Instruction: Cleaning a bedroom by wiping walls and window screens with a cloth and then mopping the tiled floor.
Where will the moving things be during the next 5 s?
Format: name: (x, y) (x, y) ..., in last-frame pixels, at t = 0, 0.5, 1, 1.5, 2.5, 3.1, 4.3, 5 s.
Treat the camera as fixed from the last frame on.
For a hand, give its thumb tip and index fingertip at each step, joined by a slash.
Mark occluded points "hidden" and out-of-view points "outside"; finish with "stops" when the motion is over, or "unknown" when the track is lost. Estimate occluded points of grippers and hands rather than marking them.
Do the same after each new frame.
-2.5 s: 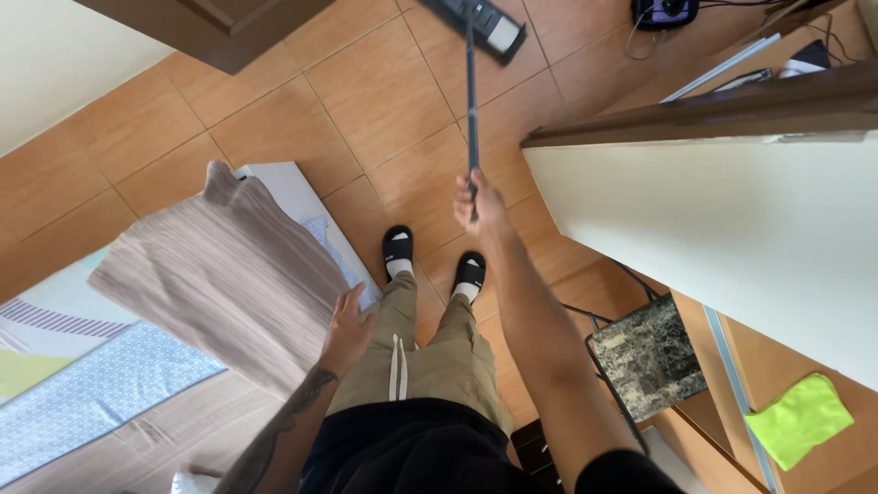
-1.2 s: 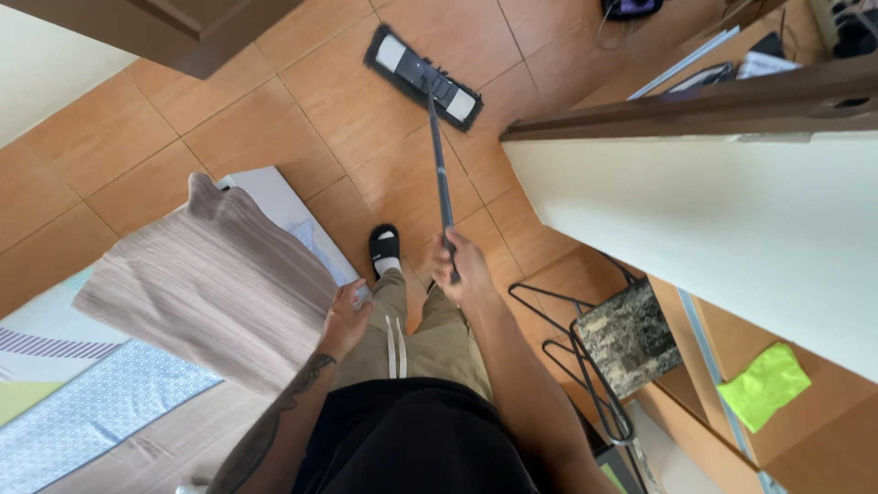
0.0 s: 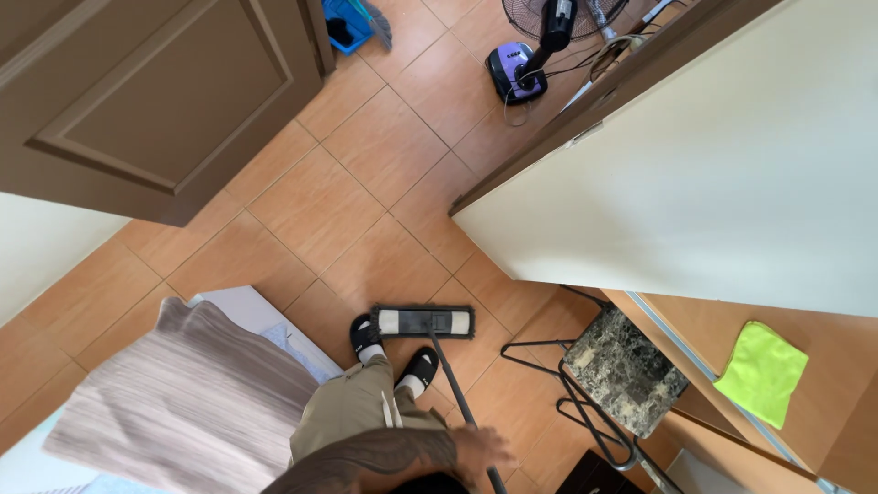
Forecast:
flat mop with grey handle: hidden (457, 351) (393, 267) (392, 160) (391, 306) (364, 254) (103, 249) (331, 148)
left hand: (483, 490)/(517, 461) (501, 470)/(506, 469) (408, 361)/(414, 350) (293, 347)/(295, 352) (438, 281)/(432, 275) (420, 209)/(416, 202) (228, 262)/(209, 250) (400, 224)/(400, 208)

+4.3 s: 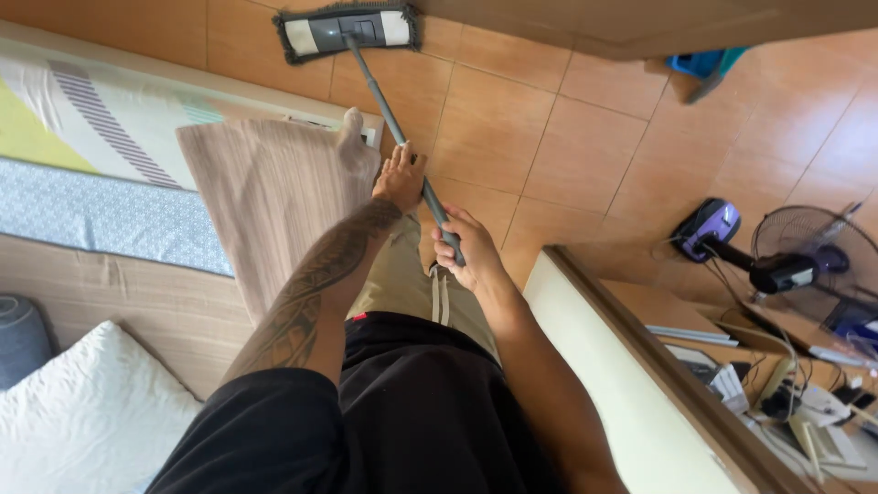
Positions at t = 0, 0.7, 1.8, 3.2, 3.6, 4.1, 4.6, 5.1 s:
flat mop with grey handle: (376, 91) (585, 238) (711, 271) (484, 473) outside outside (518, 481) (439, 442)
left hand: (423, 189)/(424, 166) (543, 323)/(556, 312) (529, 291)/(521, 283) (416, 467)/(427, 462) (448, 399)/(452, 391) (470, 337)/(473, 323) (460, 315)/(461, 301) (368, 442)/(376, 462)
right hand: (450, 228)/(443, 210) (554, 372)/(562, 350) (625, 303)/(629, 301) (398, 486)/(397, 481) outside outside (462, 493)/(467, 486) outside/(341, 479)

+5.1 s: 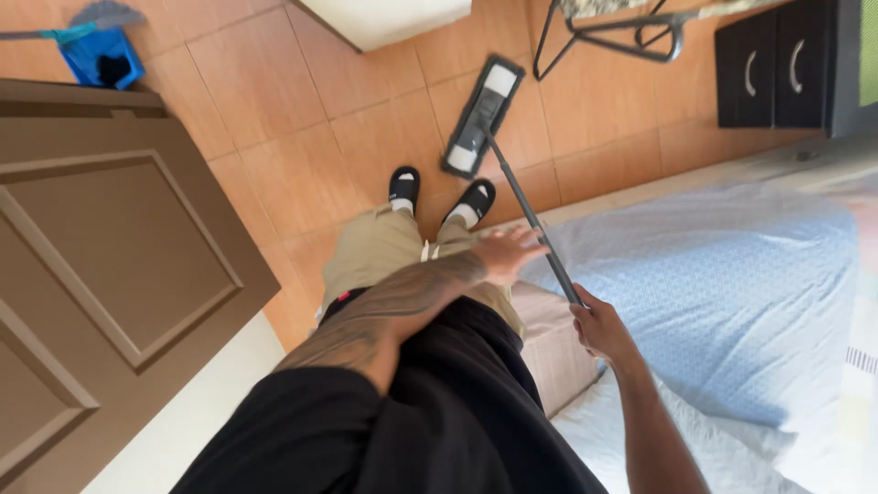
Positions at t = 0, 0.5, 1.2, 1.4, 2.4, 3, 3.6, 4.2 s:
flat mop with grey handle: (505, 167) (369, 153) (404, 173) (488, 183) (622, 185) (682, 97) (676, 196) (678, 240)
left hand: (506, 272)/(540, 247) (412, 248)/(419, 236) (439, 274)/(446, 262) (477, 299)/(489, 287) (557, 274)/(579, 247) (572, 237)/(581, 201) (583, 272)/(604, 242) (605, 301)/(624, 300)
right hand: (569, 303)/(569, 281) (416, 264)/(413, 244) (442, 297)/(438, 270) (480, 333)/(485, 307) (561, 294)/(574, 274) (629, 166)/(633, 146) (603, 316)/(617, 298) (617, 365)/(609, 349)

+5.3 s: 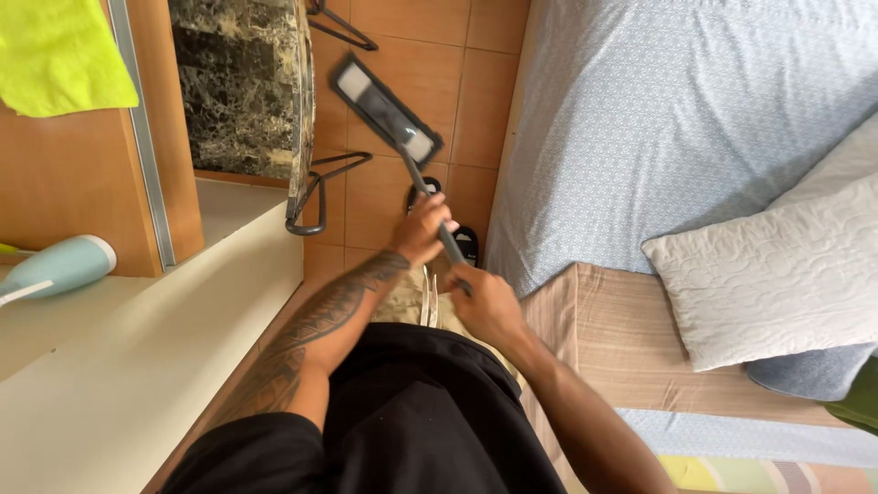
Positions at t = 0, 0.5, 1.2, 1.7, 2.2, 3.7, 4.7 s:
flat mop with grey handle: (413, 169) (478, 144) (370, 15) (451, 72) (430, 147) (446, 287) (319, 488)
left hand: (455, 227)/(444, 222) (532, 208)/(513, 213) (433, 75)/(417, 39) (512, 135)/(491, 128) (487, 205)/(468, 210) (490, 328)/(480, 315) (366, 472)/(365, 466)
right hand: (457, 290)/(450, 285) (544, 293)/(530, 285) (417, 76)/(410, 64) (494, 171)/(487, 162) (456, 253)/(455, 245) (471, 406)/(475, 394) outside

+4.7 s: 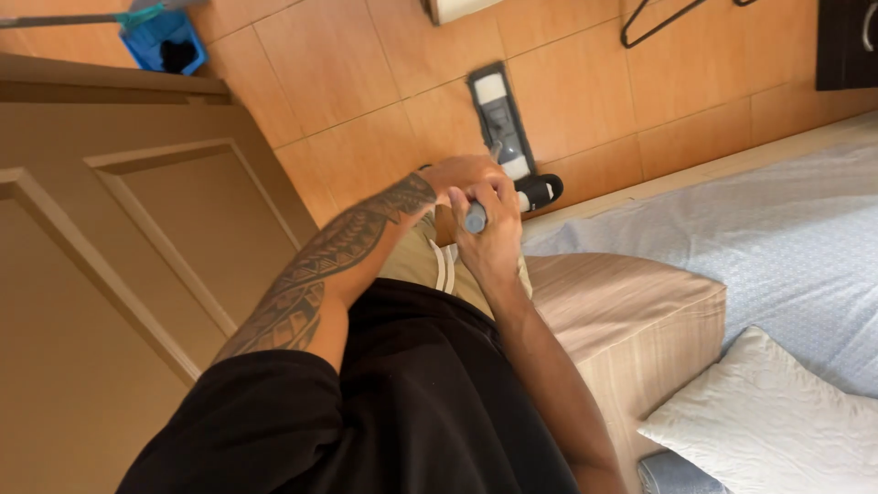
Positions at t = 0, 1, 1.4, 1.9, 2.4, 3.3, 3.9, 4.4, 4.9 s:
flat mop with grey handle: (497, 151) (356, 146) (428, 158) (379, 97) (326, 32) (656, 214) (824, 195) (781, 232) (733, 241)
left hand: (491, 206)/(489, 201) (443, 211)/(442, 190) (470, 258)/(475, 250) (421, 210)/(422, 190) (386, 183)/(369, 131) (586, 283)/(611, 264) (658, 269)/(686, 247) (677, 237)/(692, 247) (652, 229)/(660, 224)
right hand: (454, 197)/(465, 200) (471, 244)/(465, 251) (485, 307)/(487, 275) (444, 231)/(445, 206) (421, 193)/(413, 170) (600, 327)/(592, 309) (749, 244)/(743, 237) (706, 264)/(696, 249) (517, 305)/(517, 302)

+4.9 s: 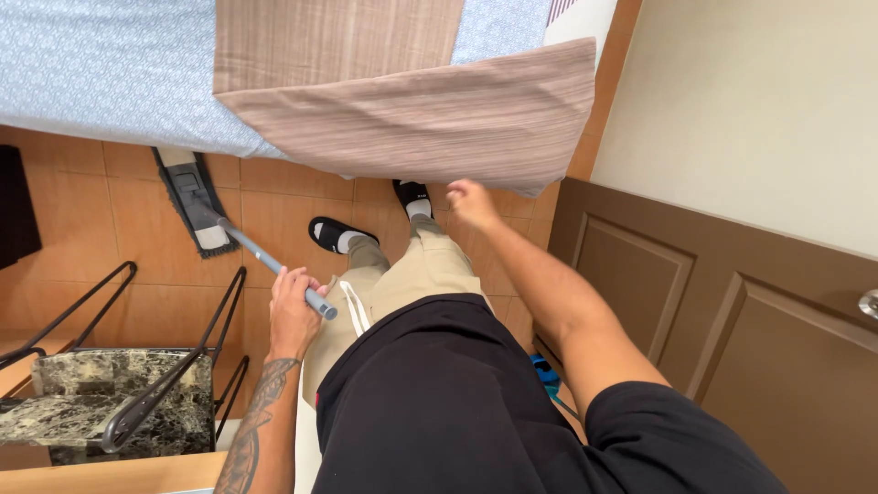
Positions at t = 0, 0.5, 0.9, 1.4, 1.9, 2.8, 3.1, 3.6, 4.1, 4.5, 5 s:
flat mop with grey handle: (241, 239) (289, 203) (284, 202) (273, 207) (237, 231) (91, 335) (79, 324) (66, 312) outside outside outside
beige striped blanket: (398, 96) (399, 89) (395, 88) (391, 65) (391, 65) (391, 65) (391, 65) (341, 56) outside stops
left hand: (327, 290)/(317, 288) (368, 266)/(353, 252) (374, 271)/(358, 259) (372, 275)/(354, 265) (324, 282)/(306, 276) (173, 353)/(168, 354) (152, 348)/(151, 350) (128, 337)/(132, 339) (64, 337)/(61, 339) (15, 321)/(11, 322) outside/(15, 330)
right hand: (452, 191)/(449, 186) (581, 50)/(579, 26) (564, 29)/outside (603, 81)/(620, 87) (488, 183)/(483, 148) (373, 235)/(373, 238) (381, 220)/(381, 222) (320, 163)/(323, 166) (113, 178)/(92, 163) outside outside

